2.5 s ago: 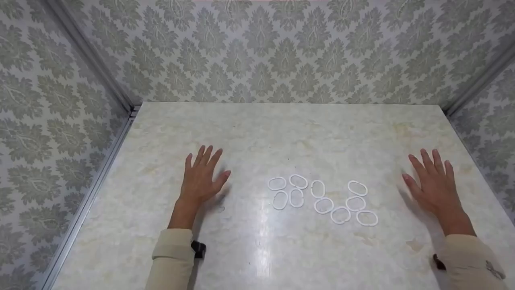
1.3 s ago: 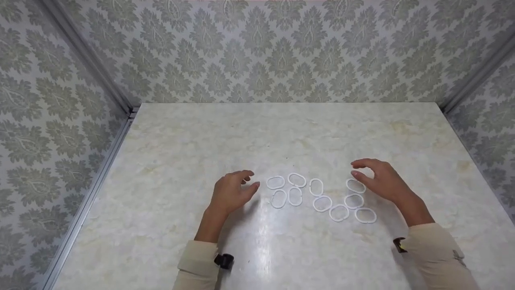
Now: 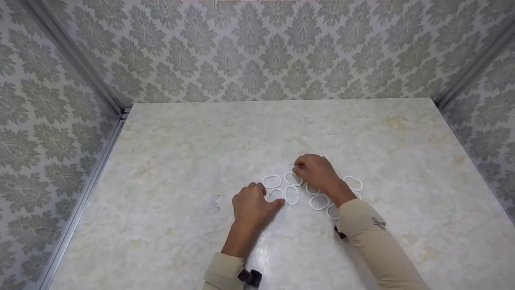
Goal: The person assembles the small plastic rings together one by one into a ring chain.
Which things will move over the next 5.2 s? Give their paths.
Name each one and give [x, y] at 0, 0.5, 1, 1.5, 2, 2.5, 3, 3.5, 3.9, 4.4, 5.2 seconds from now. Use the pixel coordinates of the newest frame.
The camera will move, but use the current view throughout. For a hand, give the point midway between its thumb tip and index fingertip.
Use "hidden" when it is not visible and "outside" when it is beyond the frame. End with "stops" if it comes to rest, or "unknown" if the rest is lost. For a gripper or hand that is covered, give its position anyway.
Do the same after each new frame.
white plastic ring: [276, 197] [274, 197] [274, 196] [277, 195] [275, 200] [277, 187] [277, 185] [278, 186] [278, 186] [280, 186] [278, 182]
left hand: [269, 196] [268, 197] [268, 196] [271, 192] [269, 189] [270, 182] [271, 186] stops

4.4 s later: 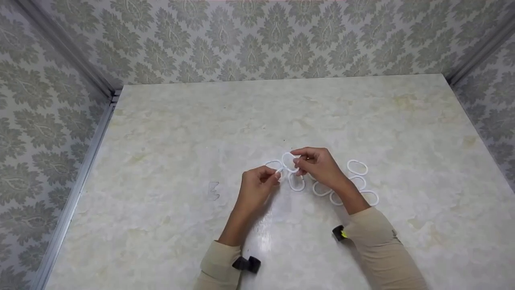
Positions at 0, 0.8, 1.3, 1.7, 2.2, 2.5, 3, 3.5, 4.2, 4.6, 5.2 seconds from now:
white plastic ring: [281, 172] [279, 168] [266, 172] [268, 181] [275, 188] [277, 189] [279, 192] [277, 191] [266, 192] [263, 195] [262, 196]
white plastic ring: [291, 162] [291, 168] [289, 174] [285, 175] [280, 175] [281, 175] [278, 175] [278, 176] [278, 179] [277, 183] [276, 184]
left hand: [275, 174] [272, 172] [262, 171] [256, 185] [267, 170] [270, 169] [277, 175] [274, 175] [269, 180] [262, 186] [262, 187]
right hand: [288, 156] [287, 160] [287, 167] [283, 169] [281, 168] [279, 169] [278, 169] [277, 170] [275, 172] [271, 174] [276, 163]

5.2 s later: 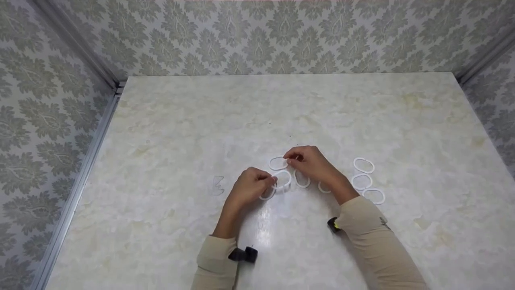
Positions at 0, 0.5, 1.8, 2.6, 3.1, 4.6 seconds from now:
right hand: [281, 159] [275, 162] [271, 157] [268, 158] [269, 158] [280, 160]

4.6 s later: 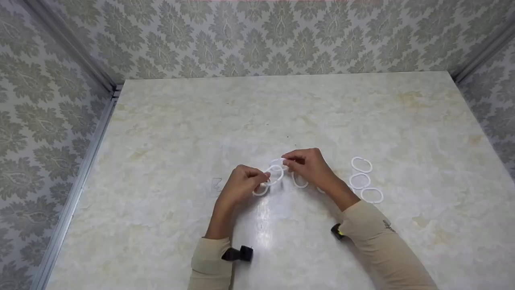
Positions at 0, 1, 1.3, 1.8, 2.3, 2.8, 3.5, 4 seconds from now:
white plastic ring: [261, 188] [259, 186] [260, 185] [259, 186] [261, 190] [252, 196] [267, 187] hidden
white plastic ring: [274, 175] [272, 171] [270, 170] [270, 171] [272, 176] [265, 188] [270, 179] [273, 184]
white plastic ring: [278, 164] [279, 176] [277, 178] [276, 179] [275, 181] [279, 178] [279, 174] [281, 171]
left hand: [264, 178] [262, 174] [262, 173] [262, 174] [261, 180] [255, 185] [262, 162] [272, 162]
right hand: [278, 160] [281, 174] [280, 176] [277, 177] [274, 177] [278, 174] [280, 170] [281, 167]

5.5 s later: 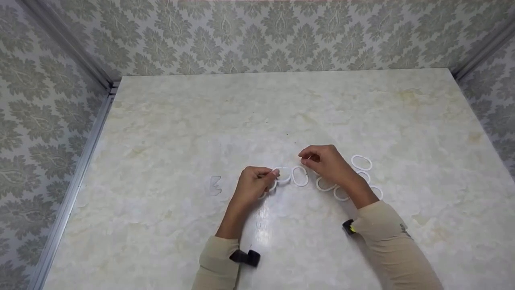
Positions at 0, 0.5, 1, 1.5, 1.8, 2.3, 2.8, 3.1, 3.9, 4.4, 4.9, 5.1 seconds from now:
white plastic ring: [299, 176] [299, 176] [300, 175] [299, 171] [298, 168] [295, 165] [293, 164] [294, 162] [288, 162] [287, 169] [289, 171] [291, 172]
right hand: [296, 158] [292, 165] [292, 166] [292, 161] [290, 156] [292, 156] [290, 154] [292, 154] [285, 156] [282, 163] [287, 164] [289, 165]

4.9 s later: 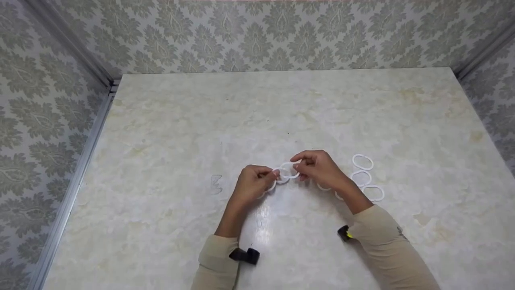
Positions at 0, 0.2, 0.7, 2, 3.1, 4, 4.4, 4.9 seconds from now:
white plastic ring: [260, 192] [255, 191] [248, 190] [244, 183] stops
left hand: [274, 174] [270, 172] [263, 168] [286, 176] stops
right hand: [287, 163] [290, 164] [291, 167] [289, 167] [300, 157] [314, 160] stops

